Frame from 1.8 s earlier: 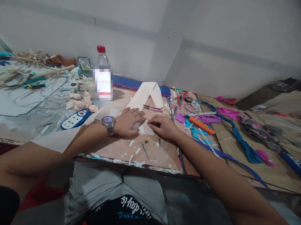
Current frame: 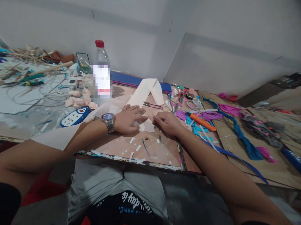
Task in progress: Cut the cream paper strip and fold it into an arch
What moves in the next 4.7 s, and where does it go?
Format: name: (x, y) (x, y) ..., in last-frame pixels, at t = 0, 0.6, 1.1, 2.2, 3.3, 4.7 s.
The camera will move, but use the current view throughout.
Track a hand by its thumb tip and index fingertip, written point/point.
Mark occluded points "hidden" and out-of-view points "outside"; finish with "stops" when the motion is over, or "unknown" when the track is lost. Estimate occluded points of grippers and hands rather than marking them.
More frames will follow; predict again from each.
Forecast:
left hand: (138, 128)/(147, 119) (139, 128)/(147, 117) (139, 128)/(146, 116) (144, 130)/(147, 113) (146, 132)/(148, 121) (145, 129)/(147, 124)
right hand: (153, 116)/(153, 124) (153, 116)/(154, 125) (153, 118)/(148, 119) (151, 122)/(147, 122) (152, 121)/(148, 117) (150, 121)/(146, 121)

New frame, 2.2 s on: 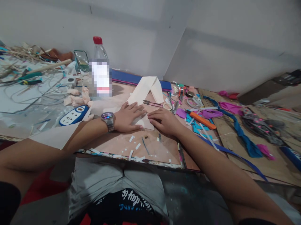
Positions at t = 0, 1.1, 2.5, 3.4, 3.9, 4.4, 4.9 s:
left hand: (144, 128)/(147, 112) (146, 130)/(148, 120) (144, 127)/(147, 122) stops

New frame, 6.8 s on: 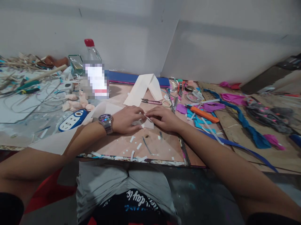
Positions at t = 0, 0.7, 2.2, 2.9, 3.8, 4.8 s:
left hand: (142, 128)/(145, 121) (141, 128)/(145, 118) (142, 126)/(144, 118) (141, 126)/(145, 119) (142, 125)/(146, 115) (142, 125)/(145, 114)

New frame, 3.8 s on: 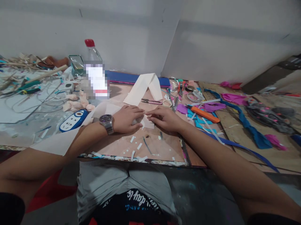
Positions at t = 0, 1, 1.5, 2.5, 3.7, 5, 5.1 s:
left hand: (142, 125)/(146, 115) (142, 125)/(145, 114) (142, 125)/(146, 114) (142, 125)/(146, 113) (144, 119)/(148, 112) (141, 111)/(140, 113) (141, 111)/(140, 112)
right hand: (150, 118)/(145, 116) (151, 119)/(146, 117) (154, 122)/(150, 125) (154, 119)/(148, 113) (153, 121)/(147, 122) (145, 116)/(142, 109) (144, 118)/(141, 115)

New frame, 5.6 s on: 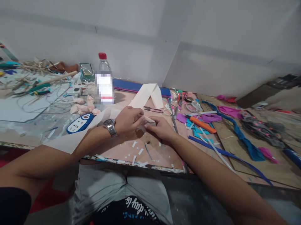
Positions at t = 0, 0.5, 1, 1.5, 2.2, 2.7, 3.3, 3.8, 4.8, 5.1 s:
right hand: (145, 126)/(143, 124) (145, 132)/(144, 126) (148, 124)/(146, 115) (149, 122)/(146, 119) (148, 122)/(148, 115) (149, 121)/(149, 115) (147, 122)/(147, 116) (146, 123)/(145, 123) (153, 116)/(149, 113) (151, 117)/(147, 113)

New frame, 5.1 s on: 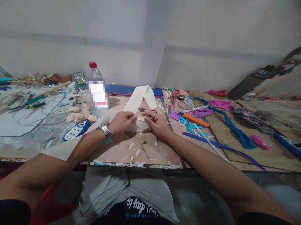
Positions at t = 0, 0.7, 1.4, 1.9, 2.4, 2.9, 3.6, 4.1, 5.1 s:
left hand: (137, 116)/(136, 122) (137, 117)/(135, 123) (138, 120)/(138, 122) (140, 120)/(139, 122) stops
right hand: (144, 118)/(141, 115) (143, 118)/(142, 122) (142, 122)/(141, 119) (143, 122)/(141, 120) stops

